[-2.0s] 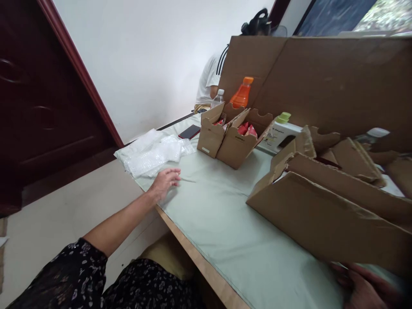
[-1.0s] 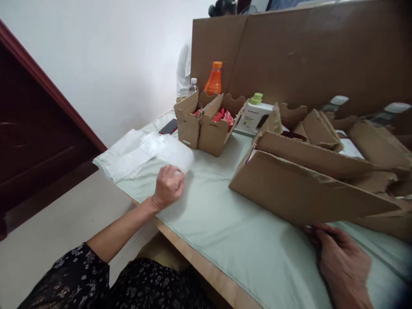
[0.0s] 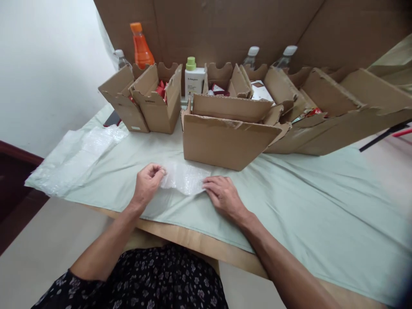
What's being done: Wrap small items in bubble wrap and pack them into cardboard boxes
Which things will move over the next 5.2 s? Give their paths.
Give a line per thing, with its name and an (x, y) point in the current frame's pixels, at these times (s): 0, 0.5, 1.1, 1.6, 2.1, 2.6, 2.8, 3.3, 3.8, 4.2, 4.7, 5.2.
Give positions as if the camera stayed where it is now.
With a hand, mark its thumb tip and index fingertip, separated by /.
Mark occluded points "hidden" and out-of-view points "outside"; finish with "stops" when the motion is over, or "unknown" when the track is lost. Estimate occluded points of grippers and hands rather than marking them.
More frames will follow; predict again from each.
small bubble wrap sheet: (184, 179) (203, 187) (201, 188) (199, 195) (192, 192) (193, 189) (195, 191) (194, 192) (191, 190) (196, 197) stops
left hand: (163, 169)/(162, 170) (166, 181)/(165, 169) (171, 181)/(174, 170) (174, 195)/(179, 193) (171, 199)/(177, 201) (196, 189)/(196, 171) (193, 188)/(191, 170) (167, 188)/(163, 171) (175, 216)/(180, 192) (166, 194)/(168, 196) (169, 187)/(172, 179) (168, 186)/(166, 189)
right hand: (208, 188)/(201, 190) (242, 175)/(240, 181) (234, 175)/(228, 174) (230, 197)/(222, 191) (214, 197)/(210, 191) (193, 190)/(196, 171) (197, 192)/(201, 174) (227, 203)/(228, 188) (221, 211)/(211, 208) (231, 212)/(230, 204) (227, 208)/(231, 189) (223, 191)/(226, 193)

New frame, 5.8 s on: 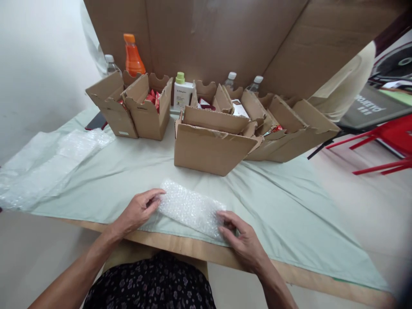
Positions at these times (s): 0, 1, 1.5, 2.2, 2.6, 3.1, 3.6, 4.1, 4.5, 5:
small bubble wrap sheet: (191, 209) (213, 129) (213, 134) (181, 97) stops
open cardboard box with pale contents: (214, 142) (214, 142) (214, 142) (213, 148) (160, 108) (180, 162) (161, 145) (165, 141) (173, 126) (179, 112)
left hand: (160, 200)/(166, 195) (183, 127)/(181, 128) (188, 122)/(186, 126) (194, 157)/(182, 138) (139, 128)/(118, 101) (167, 196)/(139, 167) (173, 198)/(149, 171) (179, 195)/(161, 169) (185, 176)/(175, 150) (188, 157)/(184, 139)
right hand: (221, 226)/(214, 215) (244, 141)/(238, 146) unknown

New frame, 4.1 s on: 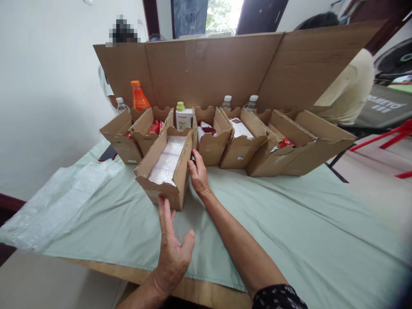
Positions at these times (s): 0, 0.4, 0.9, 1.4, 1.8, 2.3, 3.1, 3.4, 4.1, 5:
open cardboard box with pale contents: (167, 170) (175, 154) (180, 138) (181, 137) (180, 137) (179, 128) stops
open cardboard box with red packets: (151, 130) (151, 130) (151, 130) (151, 130) (151, 130) (151, 130) (141, 135) (131, 144) (190, 198) (197, 169)
left hand: (187, 227)/(166, 199) (192, 202)/(179, 176) (194, 181)/(187, 162) (192, 180)/(188, 166) (181, 177)/(173, 159) (187, 180)/(180, 161) (151, 192)/(153, 183) (135, 184)/(131, 175) (143, 212)/(150, 201) (162, 192)/(163, 179)
right hand: (189, 161)/(189, 149) (200, 162)/(193, 167) (201, 161)/(193, 168) (197, 163)/(192, 170) (194, 167)/(193, 163) (191, 169)/(190, 167) (155, 141)/(152, 132) (152, 147)/(151, 150) (231, 239)/(227, 219) (220, 198)/(223, 199)

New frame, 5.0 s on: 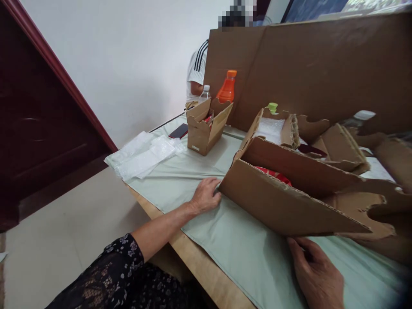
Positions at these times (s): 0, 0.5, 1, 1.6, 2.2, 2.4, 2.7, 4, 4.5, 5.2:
long bubble wrap sheet: (149, 158) (149, 156) (161, 157) (234, 235) (235, 237) (235, 238) (236, 242) (243, 288) (243, 278) (245, 267)
left hand: (216, 192)/(221, 180) (159, 154)/(153, 149) (169, 165)/(174, 159) outside (239, 253)/(249, 242) (246, 244)/(258, 228) (252, 240)/(260, 240) (185, 212)/(184, 196) (188, 207)/(183, 207) (205, 206)/(209, 193)
right hand: (289, 239)/(289, 241) (289, 239)/(290, 242) (290, 240)/(287, 240) (328, 266)/(282, 253) (295, 263)/(296, 272) (293, 269)/(295, 277) (293, 271)/(308, 287) (306, 270)/(300, 264) (307, 268)/(307, 270) (322, 259)/(323, 255)

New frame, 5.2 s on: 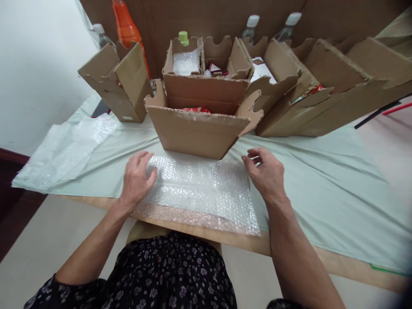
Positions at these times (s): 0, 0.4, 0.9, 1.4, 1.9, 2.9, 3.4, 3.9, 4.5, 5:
long bubble wrap sheet: (196, 193) (189, 192) (188, 191) (195, 195) (195, 195) (188, 188) (185, 192) (182, 190) (187, 188) (186, 177)
left hand: (154, 167)/(153, 154) (182, 181)/(188, 168) (187, 183)/(189, 168) (165, 155)/(154, 132) (169, 146)/(164, 128) (181, 184)/(180, 167) (157, 194)/(161, 179) (165, 208)/(171, 194) (145, 196)/(156, 190) (150, 179)/(153, 179)
right hand: (244, 158)/(245, 154) (209, 180)/(203, 163) (190, 185)/(188, 167) (229, 175)/(232, 159) (218, 143)/(220, 139) (209, 185)/(211, 168) (251, 223)/(247, 207) (243, 222)/(234, 213) (250, 206)/(246, 211) (241, 205)/(238, 193)

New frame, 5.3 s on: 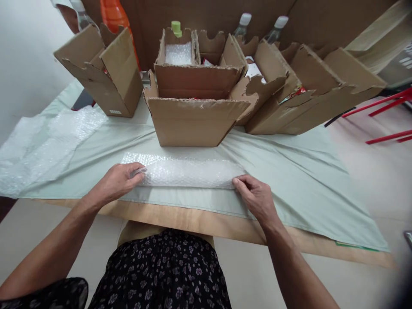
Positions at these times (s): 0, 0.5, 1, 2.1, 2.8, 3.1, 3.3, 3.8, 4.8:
long bubble wrap sheet: (185, 171) (179, 170) (177, 169) (177, 170) (172, 168) (171, 169) (170, 170) (171, 171) (152, 181)
left hand: (144, 173)/(143, 177) (129, 164)/(127, 154) (128, 167)/(122, 154) (125, 167)/(122, 154) (119, 166)/(121, 160) (116, 165)/(114, 163) (116, 165)/(114, 163) (115, 163)/(112, 163) (148, 193)/(155, 185)
right hand: (234, 180)/(233, 185) (230, 177)/(231, 182) (229, 176)/(229, 172) (226, 173)/(230, 177) (228, 175)/(228, 172) (227, 175)/(229, 173) (226, 176)/(228, 175) (223, 176)/(226, 177) (164, 207)/(163, 213)

